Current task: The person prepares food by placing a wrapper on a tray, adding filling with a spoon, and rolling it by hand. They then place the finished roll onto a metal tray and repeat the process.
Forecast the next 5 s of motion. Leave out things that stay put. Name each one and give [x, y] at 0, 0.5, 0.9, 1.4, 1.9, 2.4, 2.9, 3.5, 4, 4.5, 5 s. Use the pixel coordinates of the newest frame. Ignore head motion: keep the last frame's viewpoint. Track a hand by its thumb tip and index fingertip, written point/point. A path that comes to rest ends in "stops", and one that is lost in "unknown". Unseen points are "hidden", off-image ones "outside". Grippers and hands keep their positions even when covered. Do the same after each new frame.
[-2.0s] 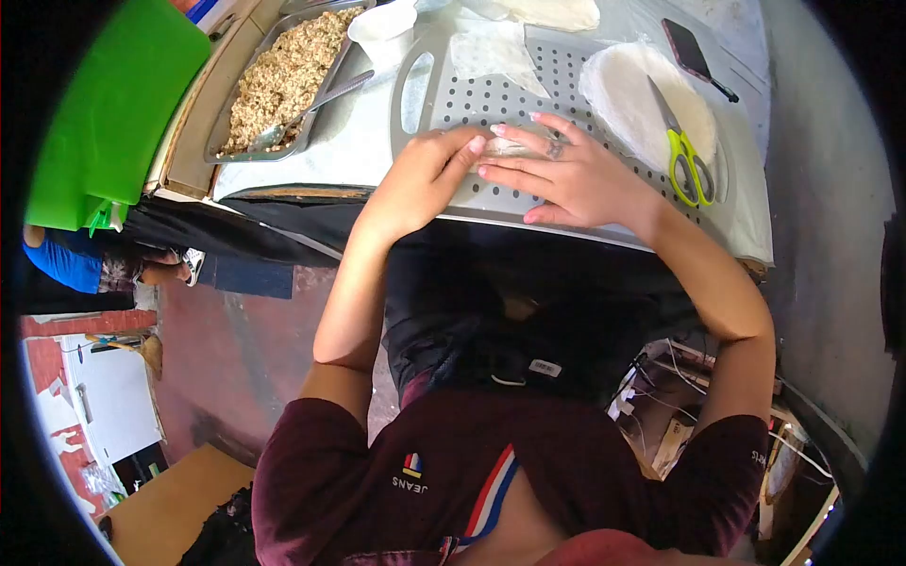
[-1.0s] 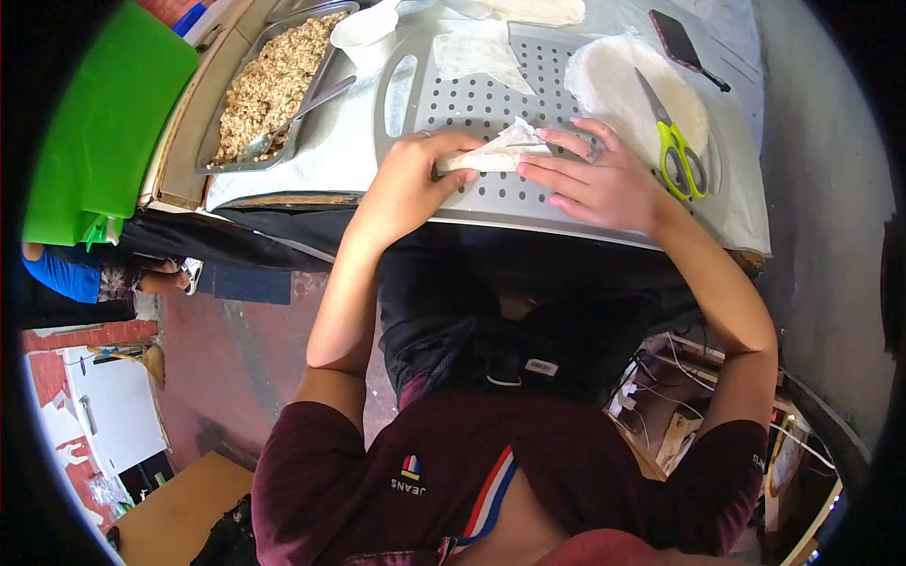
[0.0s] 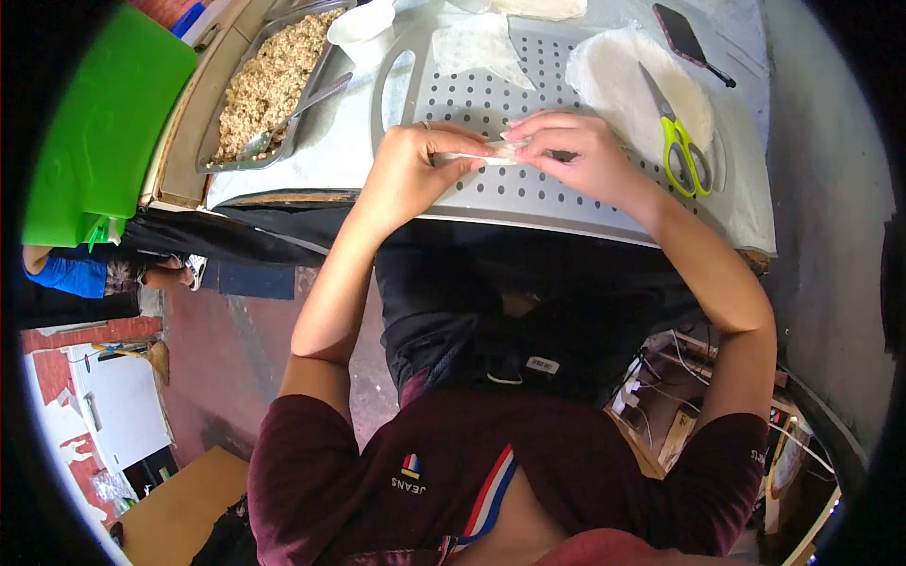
rolled white spring roll: [494, 153] [497, 154] [492, 152] [500, 156] [523, 149] [567, 122] outside outside outside outside outside
left hand: [476, 164]/[487, 148] [473, 179]/[484, 165] [483, 163]/[477, 144] [482, 166]/[484, 144] [504, 132]/[515, 123] [541, 133]/[546, 118] outside outside outside outside [467, 65]/[479, 36]
right hand: [526, 160]/[522, 153] [531, 179]/[524, 165] [514, 161]/[513, 142] [532, 162]/[512, 140] [541, 172]/[531, 141] [583, 132]/[567, 111] [628, 157]/[606, 154] [640, 145]/[616, 160] [639, 143]/[615, 155] [633, 149]/[612, 146] [652, 172]/[637, 157]

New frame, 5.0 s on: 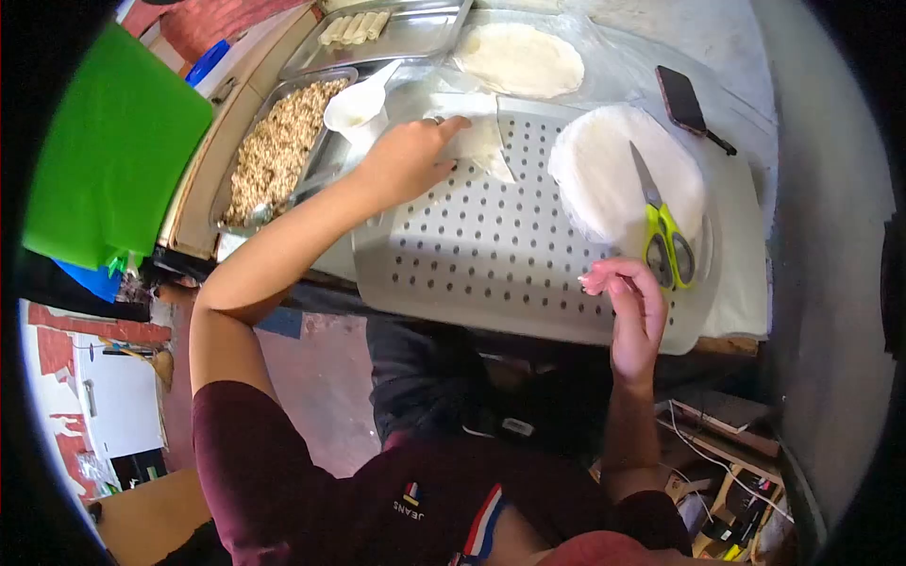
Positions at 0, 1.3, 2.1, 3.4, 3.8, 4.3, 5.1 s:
square white wrapper sheet: [464, 125] [482, 232] [482, 238] [489, 218] stops
tapered white wrapper scrap: [494, 163] [494, 163] [482, 131] [481, 251] [479, 251] [490, 254] [490, 254]
metal spoon: [296, 194] [296, 194] [296, 194] [296, 194] [296, 194] [296, 194] [252, 186]
left hand: [448, 157]/[462, 125] [446, 290]/[465, 277] [440, 313]/[436, 270] [420, 251]/[445, 249] [419, 257]/[440, 258] [404, 297]/[416, 259] [274, 227]/[214, 227]
right hand: [610, 282]/[597, 266] [538, 273]/[529, 255] [491, 155]/[519, 148] [518, 290]/[508, 276] [521, 291]/[512, 279] [497, 230]/[485, 189] [281, 178]/[265, 176]

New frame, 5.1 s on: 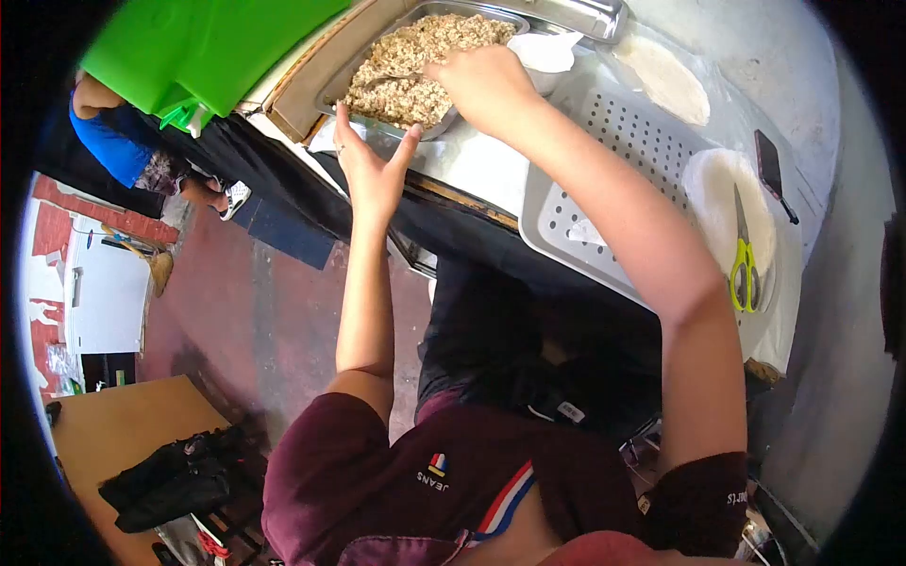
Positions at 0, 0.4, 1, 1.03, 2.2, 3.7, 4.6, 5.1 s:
metal spoon: [411, 78] [442, 98] [453, 109] [453, 108] [462, 95] [679, 244] [691, 256] [696, 253]
portion of minced filling: hidden hidden [415, 114] [415, 114] [414, 97] [635, 217] [638, 227] [637, 228]
left hand: [418, 131]/[338, 105] [419, 133]/[360, 104] [417, 135]/[400, 110] [417, 134]/[400, 108] [383, 92]/[373, 87] [632, 241]/[638, 193] [638, 242]/[652, 223] [637, 245]/[650, 225]
right hand: [459, 83]/[433, 74] [509, 98]/[474, 90] [485, 98]/[472, 103] [486, 98]/[472, 104] [494, 94]/[481, 93] [703, 270]/[696, 255] [707, 274]/[704, 258] [717, 277]/[715, 264]

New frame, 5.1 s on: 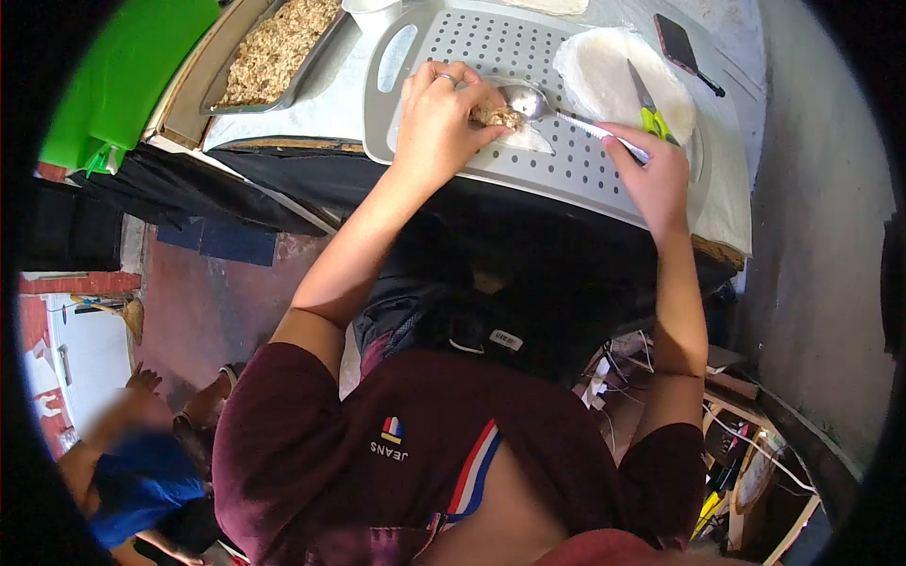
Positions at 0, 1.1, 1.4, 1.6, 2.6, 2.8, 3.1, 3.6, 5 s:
tapered white wrapper scrap: [518, 139] [518, 139] [518, 139] [518, 139] [518, 139] [518, 139] [518, 139] [518, 139] [486, 138]
metal spoon: [572, 122] [541, 51] [326, 22] [284, 68] [293, 71] stops
left hand: [497, 130]/[498, 103] [390, 57]/[403, 59] [285, 93]/[281, 81] [247, 117]/[235, 106] [476, 113]/[474, 92] [472, 121]/[466, 105] [467, 128]/[461, 110] [475, 125]/[480, 109] [435, 132]/[412, 125]
right hand: [608, 142]/[603, 130] [603, 67]/[592, 60] [355, 24]/[354, 16] [297, 74]/[295, 64] [496, 139]/[493, 102] [494, 137]/[493, 106] [503, 136]/[501, 113] [507, 134]/[503, 123] [537, 141]/[556, 142]

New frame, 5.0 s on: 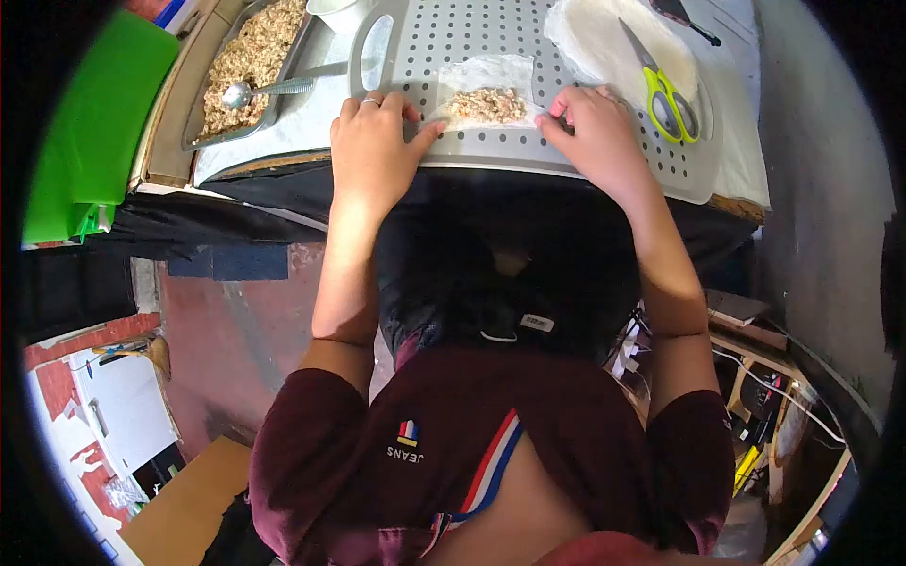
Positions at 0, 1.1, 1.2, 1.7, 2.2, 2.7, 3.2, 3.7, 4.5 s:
left hand: [433, 125]/[407, 120] [486, 121]/[468, 101] [479, 126]/[468, 102] [479, 134]/[481, 114] [469, 135]/[467, 115] [484, 135]/[476, 109] [473, 120]/[475, 108] [472, 97]/[472, 79] [473, 86]/[476, 43]
right hand: [543, 118]/[562, 116] [513, 105]/[522, 89] [513, 112]/[518, 101] [514, 135]/[495, 116] [528, 135]/[513, 120] [526, 118]/[526, 108] [521, 112]/[514, 92] [522, 93]/[513, 74] [507, 114]/[494, 93]

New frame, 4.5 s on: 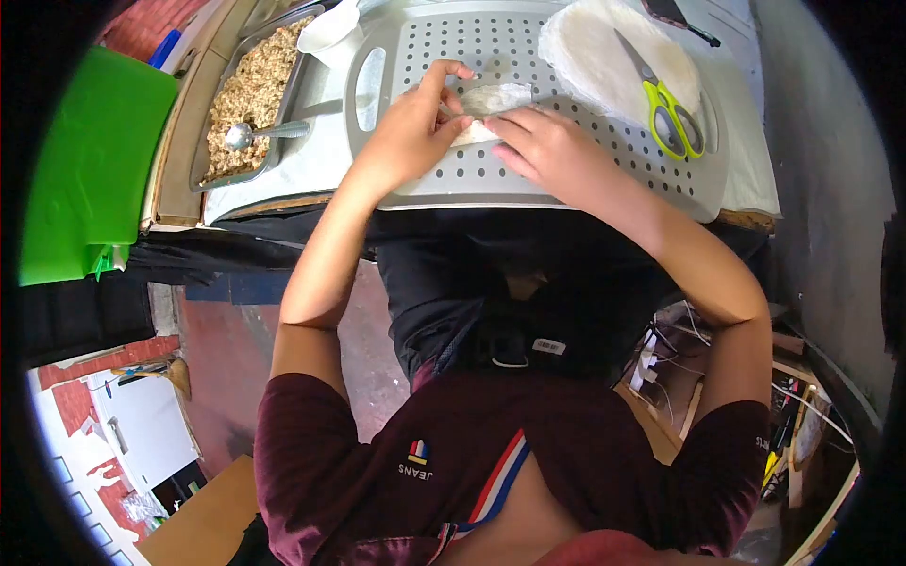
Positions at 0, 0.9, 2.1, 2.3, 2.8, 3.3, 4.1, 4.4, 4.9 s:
left hand: [468, 120]/[467, 75] [484, 124]/[474, 103] [472, 117]/[464, 113] [468, 114]/[460, 112] [456, 108]/[446, 106] [458, 117]/[463, 105] [446, 126]/[463, 110] [446, 127]/[463, 111] [452, 130]/[470, 113]
right hand: [505, 147]/[489, 126] [499, 124]/[498, 115] [493, 115]/[495, 105] [498, 125]/[499, 112] [488, 102]/[491, 101] [490, 101]/[497, 97] [311, 63]/[337, 35] [321, 12]/[328, 14] [494, 97]/[477, 89]

